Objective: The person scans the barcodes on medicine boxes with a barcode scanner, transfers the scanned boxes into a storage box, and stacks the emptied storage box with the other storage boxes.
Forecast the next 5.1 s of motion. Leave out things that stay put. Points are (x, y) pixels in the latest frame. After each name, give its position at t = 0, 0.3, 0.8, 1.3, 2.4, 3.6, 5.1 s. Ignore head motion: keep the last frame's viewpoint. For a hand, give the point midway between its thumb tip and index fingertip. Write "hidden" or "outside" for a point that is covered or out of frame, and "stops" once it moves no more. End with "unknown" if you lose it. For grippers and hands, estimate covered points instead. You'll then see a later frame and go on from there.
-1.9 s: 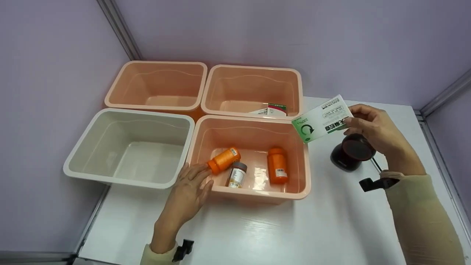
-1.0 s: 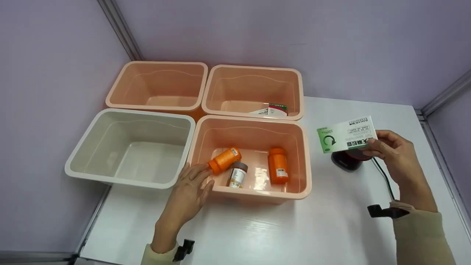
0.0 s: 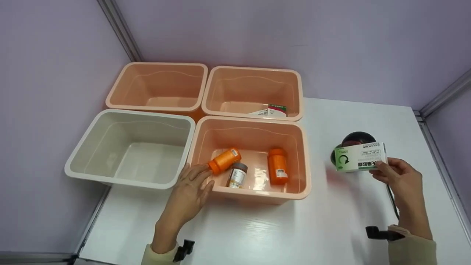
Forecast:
green and white medicine box: (361, 157) (366, 160) (372, 163) (371, 165) (356, 148) (335, 114) (292, 93)
right hand: (376, 160) (381, 163) (388, 166) (385, 169) (372, 152) (350, 116) (303, 90)

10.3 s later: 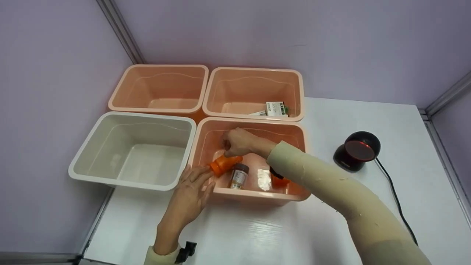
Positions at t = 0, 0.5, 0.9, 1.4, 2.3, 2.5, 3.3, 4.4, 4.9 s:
orange pill bottle: (226, 163) (224, 163) (223, 163) (222, 163) (224, 160) (229, 157) (226, 153) (233, 143) hidden
right hand: (226, 151) (220, 158) (221, 161) (223, 160) (223, 162) (225, 161) (229, 154) (234, 138) unknown

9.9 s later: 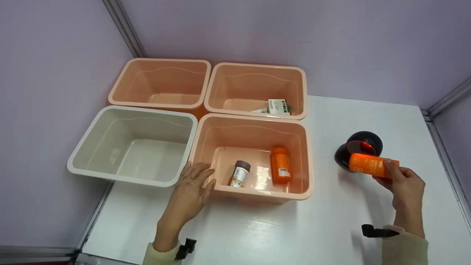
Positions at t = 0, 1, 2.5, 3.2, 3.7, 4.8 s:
orange pill bottle: (373, 166) (370, 166) (371, 165) (373, 164) (373, 163) (366, 157)
right hand: (385, 162) (381, 161) (382, 161) (383, 160) (384, 159) (378, 152)

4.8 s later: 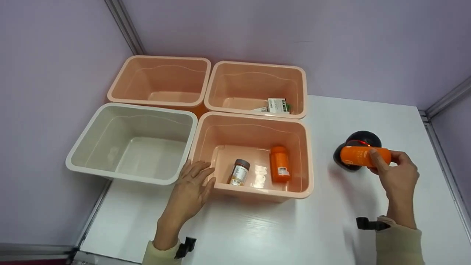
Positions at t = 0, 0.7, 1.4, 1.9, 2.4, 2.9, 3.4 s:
orange pill bottle: (365, 156) (352, 142) (342, 124) (332, 115) (315, 109) (299, 103) hidden
right hand: (377, 151) (362, 136) (352, 118) (340, 108) (324, 102) (306, 96) unknown

